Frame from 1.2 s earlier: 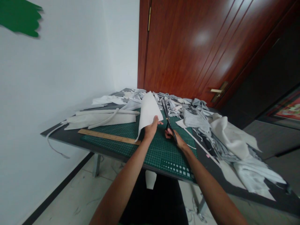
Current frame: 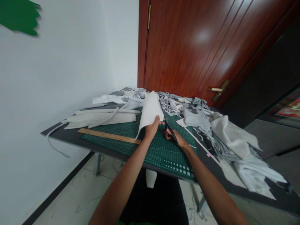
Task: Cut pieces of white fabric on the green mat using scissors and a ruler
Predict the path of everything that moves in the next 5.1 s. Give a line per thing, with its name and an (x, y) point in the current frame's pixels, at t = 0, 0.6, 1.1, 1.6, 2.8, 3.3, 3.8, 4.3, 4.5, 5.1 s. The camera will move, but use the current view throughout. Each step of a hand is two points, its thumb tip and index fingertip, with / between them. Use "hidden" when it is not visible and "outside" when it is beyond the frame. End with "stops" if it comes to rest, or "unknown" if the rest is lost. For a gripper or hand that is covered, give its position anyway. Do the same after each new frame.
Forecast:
white fabric piece: (150, 111) (150, 111) (150, 110) (148, 110) (144, 110) (140, 114) stops
black scissors: (165, 121) (166, 121) (167, 120) (166, 120) (166, 122) (160, 127) stops
left hand: (160, 114)/(160, 123) (160, 114)/(159, 123) (159, 113)/(159, 123) (157, 113)/(157, 120) (153, 115)/(151, 116) (149, 118)/(147, 116) (148, 117)/(149, 119) stops
right hand: (166, 129)/(169, 137) (166, 129)/(168, 137) (167, 129)/(170, 135) (168, 130)/(170, 136) (165, 136)/(168, 137) (162, 145)/(163, 142) (161, 144)/(161, 142) (162, 144)/(162, 143) stops

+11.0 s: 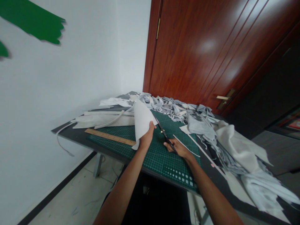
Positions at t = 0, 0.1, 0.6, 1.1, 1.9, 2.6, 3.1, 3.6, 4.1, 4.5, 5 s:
white fabric piece: (142, 119) (142, 119) (142, 119) (143, 120) (144, 120) (151, 122) stops
black scissors: (162, 131) (162, 131) (162, 131) (162, 131) (168, 127) (167, 130) stops
left hand: (152, 121)/(154, 128) (152, 121)/(154, 128) (151, 122)/(154, 127) (152, 121)/(154, 128) (154, 123)/(156, 130) (160, 128)/(158, 140) stops

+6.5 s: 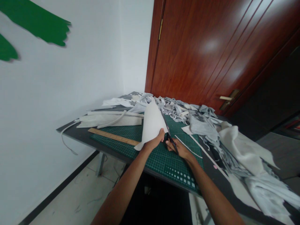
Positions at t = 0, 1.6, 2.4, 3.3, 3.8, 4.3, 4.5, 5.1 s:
black scissors: (169, 133) (172, 129) (170, 128) stops
left hand: (165, 127)/(161, 141) (168, 134)/(165, 147) stops
right hand: (165, 143)/(171, 150) (170, 139)/(167, 146) stops

